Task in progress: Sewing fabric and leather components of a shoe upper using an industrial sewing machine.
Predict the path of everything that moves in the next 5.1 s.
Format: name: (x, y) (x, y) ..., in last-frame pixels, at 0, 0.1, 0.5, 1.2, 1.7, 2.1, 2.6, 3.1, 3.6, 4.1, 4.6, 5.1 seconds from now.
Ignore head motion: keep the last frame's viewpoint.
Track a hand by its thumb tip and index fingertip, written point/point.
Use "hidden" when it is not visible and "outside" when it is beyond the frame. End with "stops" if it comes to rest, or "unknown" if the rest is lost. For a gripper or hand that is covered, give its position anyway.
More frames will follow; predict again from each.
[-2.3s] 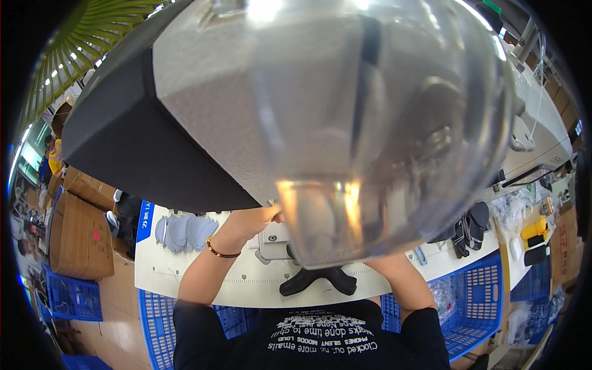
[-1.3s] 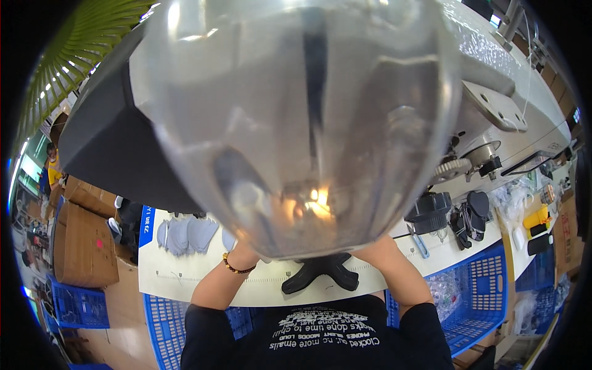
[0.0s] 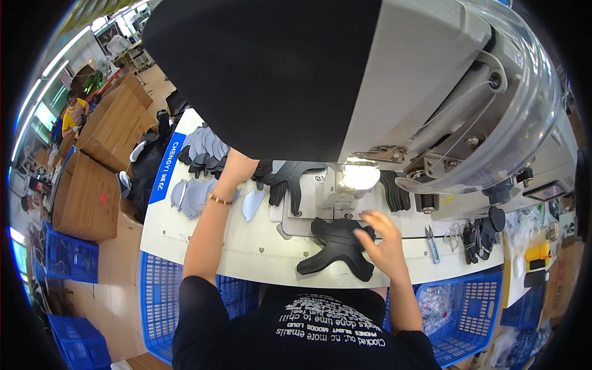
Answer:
black winged shoe panel: (339, 244) (339, 243) (341, 237) (335, 229) (339, 243) (341, 242) (342, 243) (345, 236) (330, 213) (336, 229) (339, 236) (377, 239)
gray curved fabric patch: (252, 203) (252, 203) (245, 198) (265, 198) (338, 224) (341, 222) (343, 220) (342, 219) (322, 187) hidden hidden hidden
left hand: (262, 151)/(257, 134) (258, 195)/(250, 187) (242, 201)/(241, 195) (261, 200)/(260, 194) (329, 227)/(325, 213) (330, 227)/(327, 222) (324, 220)/(321, 220) (330, 221)/(326, 216) (332, 178)/(336, 168) (322, 178)/(329, 156) (316, 189)/(319, 172) (315, 204)/(316, 207)
right hand: (365, 234)/(369, 215) (348, 251)/(365, 222) (360, 247)/(367, 230) (362, 233)/(363, 227) (352, 228)/(354, 224) (357, 225)/(357, 223) (353, 230)/(362, 225) (355, 224)/(365, 222) (348, 215)/(353, 203) (360, 208)/(361, 196) (364, 204)/(368, 193) (374, 177)/(378, 163)

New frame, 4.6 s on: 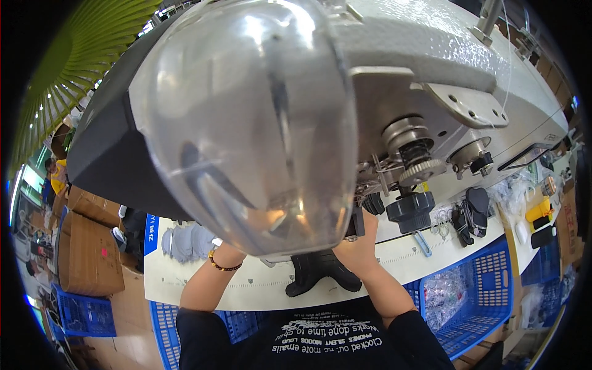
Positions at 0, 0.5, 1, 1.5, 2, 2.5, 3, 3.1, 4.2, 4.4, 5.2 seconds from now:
black winged shoe panel: (303, 262) (344, 256) (309, 252) (313, 227) (309, 233) (300, 229) (304, 226) (304, 224) hidden hidden (307, 202)
left hand: (281, 216)/(282, 199) (284, 231)/(287, 233) (294, 231)/(299, 247) (295, 230)/(299, 247) (293, 218)/(296, 235) (289, 206)/(293, 225) (292, 207)/(294, 222) (292, 207)/(295, 221) (285, 199)/(287, 201) (287, 201)/(289, 198) (277, 193)/(280, 184)
right hand: (326, 223)/(328, 212) (333, 193)/(335, 178) (327, 252)/(313, 239) (327, 257)/(319, 243) (334, 234)/(328, 224) (334, 235)/(330, 216) (333, 235)/(327, 221) (333, 234)/(329, 219) (328, 220)/(322, 208) (325, 225)/(317, 217) (340, 222)/(330, 206)

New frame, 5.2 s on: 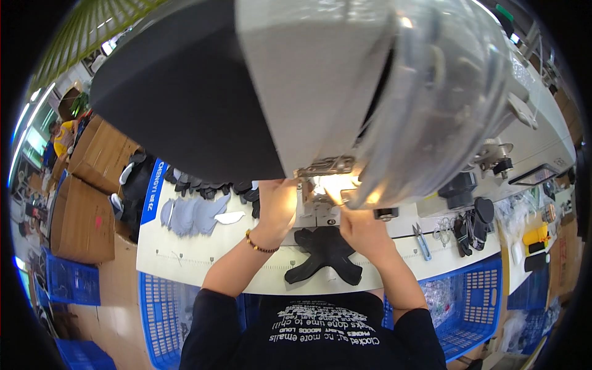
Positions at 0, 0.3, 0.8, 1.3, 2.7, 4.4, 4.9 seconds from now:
black winged shoe panel: (319, 188) (264, 192) stops
gray patch with white backing: (228, 217) (228, 217) (232, 219) (293, 248) (304, 237) (286, 203) (288, 200)
black winged shoe panel: (326, 252) (326, 252) (317, 252) (304, 247) (302, 259) (299, 225) (300, 225)
left hand: (289, 176)/(293, 168) (250, 160)/(248, 144) (231, 227)/(233, 217) (281, 242)/(281, 236) (291, 236)/(291, 233) (301, 190)/(306, 181) (299, 187)/(302, 176)
right hand: (349, 213)/(341, 196) (382, 216)/(378, 202) (336, 256)/(348, 233) (334, 249)/(339, 237) (322, 244)/(330, 240) (337, 222)/(334, 206) (342, 210)/(341, 196)

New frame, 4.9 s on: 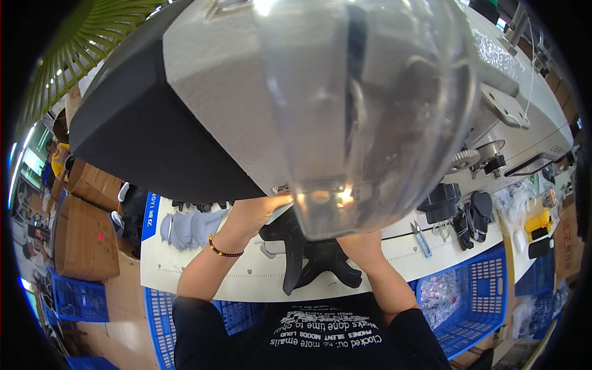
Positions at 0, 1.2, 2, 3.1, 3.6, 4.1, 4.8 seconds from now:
gray patch with white backing: (278, 212) (311, 218) (303, 213) (304, 206) (303, 206) hidden hidden
black winged shoe panel: (293, 235) (325, 208) (321, 221) (312, 232) (311, 229) (302, 216) hidden
left hand: (292, 195)/(295, 183) (310, 218)/(311, 236) (305, 220)/(304, 239) (302, 208)/(302, 223) (302, 208)/(302, 218) (292, 197)/(299, 205) (293, 194)/(295, 193)
right hand: (337, 215)/(336, 201) (344, 238)/(336, 227) (336, 247)/(326, 228) (341, 225)/(332, 214) (342, 228)/(337, 219) (340, 214)/(335, 205) (336, 210)/(332, 196)

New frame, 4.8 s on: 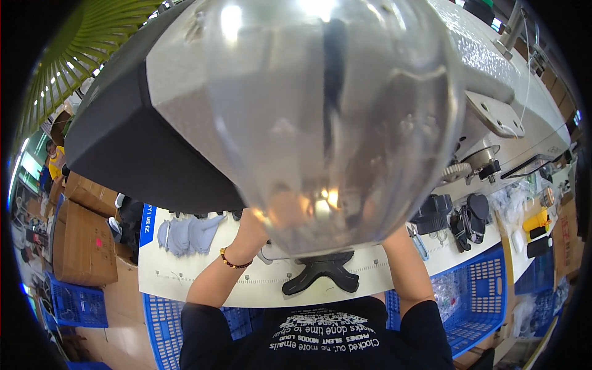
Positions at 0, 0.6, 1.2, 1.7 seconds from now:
left hand: (289, 201)/(291, 200) (283, 191)/(292, 202) (280, 191)/(286, 194) (226, 157)/(231, 151)
right hand: (332, 216)/(328, 202) (328, 222)/(322, 212) (333, 217)/(321, 207) (373, 178)/(386, 165)

